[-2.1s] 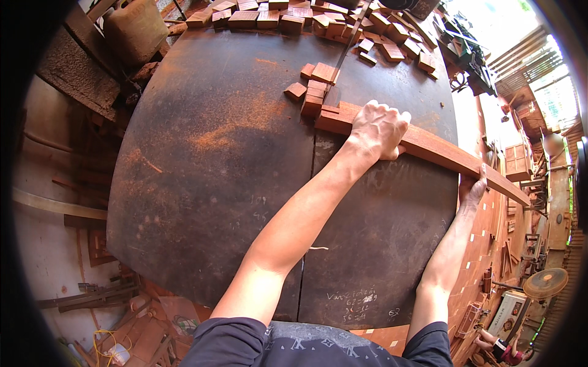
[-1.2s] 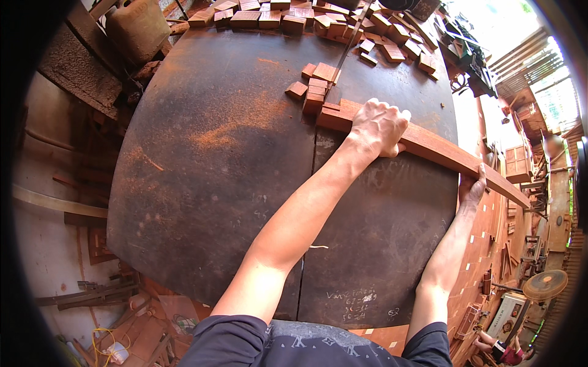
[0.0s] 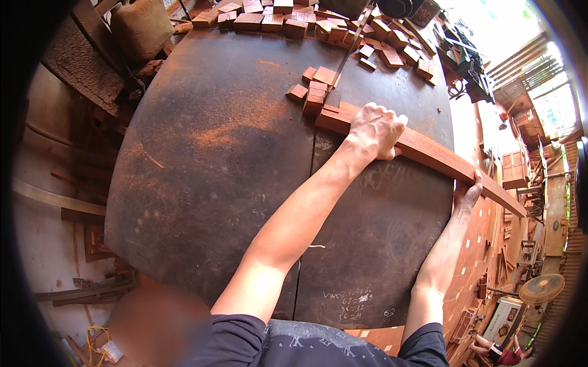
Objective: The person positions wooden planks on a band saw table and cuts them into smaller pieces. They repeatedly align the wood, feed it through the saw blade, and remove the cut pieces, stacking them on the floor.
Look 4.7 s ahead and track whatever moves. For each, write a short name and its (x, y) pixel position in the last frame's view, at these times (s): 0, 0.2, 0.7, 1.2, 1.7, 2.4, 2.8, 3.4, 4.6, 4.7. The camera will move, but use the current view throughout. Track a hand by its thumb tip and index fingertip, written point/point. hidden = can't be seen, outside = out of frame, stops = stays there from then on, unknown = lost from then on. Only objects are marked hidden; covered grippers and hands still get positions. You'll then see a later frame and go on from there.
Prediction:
long reddish wooden plank with notched end: (436, 156) (436, 155) (433, 165) (439, 202) (435, 209) (425, 191) (435, 190) (421, 192) (451, 277) (449, 285)
left hand: (396, 150)/(391, 127) (395, 150)/(391, 126) (404, 169)/(395, 139) (397, 205)/(400, 192) (400, 218)/(406, 203) (410, 261)/(428, 215) (439, 267)/(453, 232) (366, 284)/(397, 262) (461, 320)/(474, 323) (459, 323)/(474, 326)
right hand: (477, 170)/(472, 161) (477, 170)/(471, 161) (484, 182)/(476, 168) (496, 206)/(494, 196) (492, 190)/(491, 197) (481, 183)/(472, 167) (478, 180)/(467, 167) (471, 189)/(462, 180) (485, 243)/(479, 237) (491, 257)/(484, 248)

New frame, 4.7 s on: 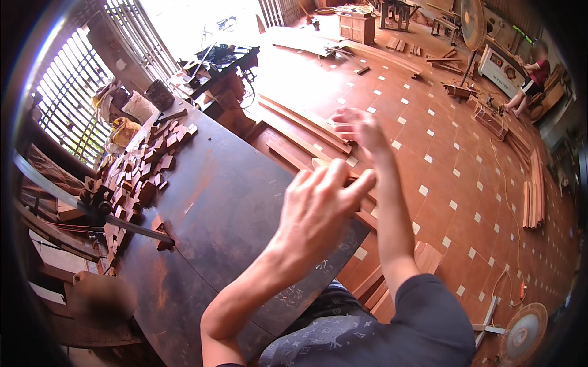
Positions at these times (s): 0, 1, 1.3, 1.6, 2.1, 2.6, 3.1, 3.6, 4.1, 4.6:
long reddish wooden plank with notched end: (349, 176) (397, 214) (382, 193) (348, 170) (344, 164) (341, 182) (348, 178) stops
left hand: (348, 201)/(362, 181) (359, 217)/(346, 211) (363, 220)/(342, 222) (362, 221)/(341, 222) (359, 218)/(340, 220) (356, 223)/(339, 222) (352, 221)/(338, 221) (356, 206)/(337, 208) (338, 215)/(326, 216) (330, 218)/(316, 223)
right hand: (345, 112)/(337, 117) (450, 266)/(449, 266) (442, 244)/(439, 243) (398, 204)/(396, 202) (397, 190)/(397, 190) (400, 225)/(405, 228) (403, 250)/(400, 251) (347, 304)/(347, 308) (376, 263)/(375, 268) (415, 281)/(413, 290)

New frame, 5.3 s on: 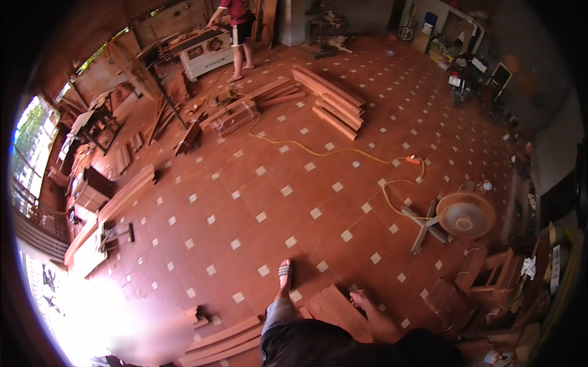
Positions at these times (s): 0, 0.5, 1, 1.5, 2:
left hand: (251, 357)/(251, 363) (257, 165)/(254, 167) (306, 175)/(302, 179) (339, 150)/(336, 156) (353, 140)/(346, 144)
right hand: (348, 293)/(349, 297) (373, 267)/(373, 271) (401, 177)/(404, 178) (378, 132)/(380, 135) (348, 131)/(349, 126)

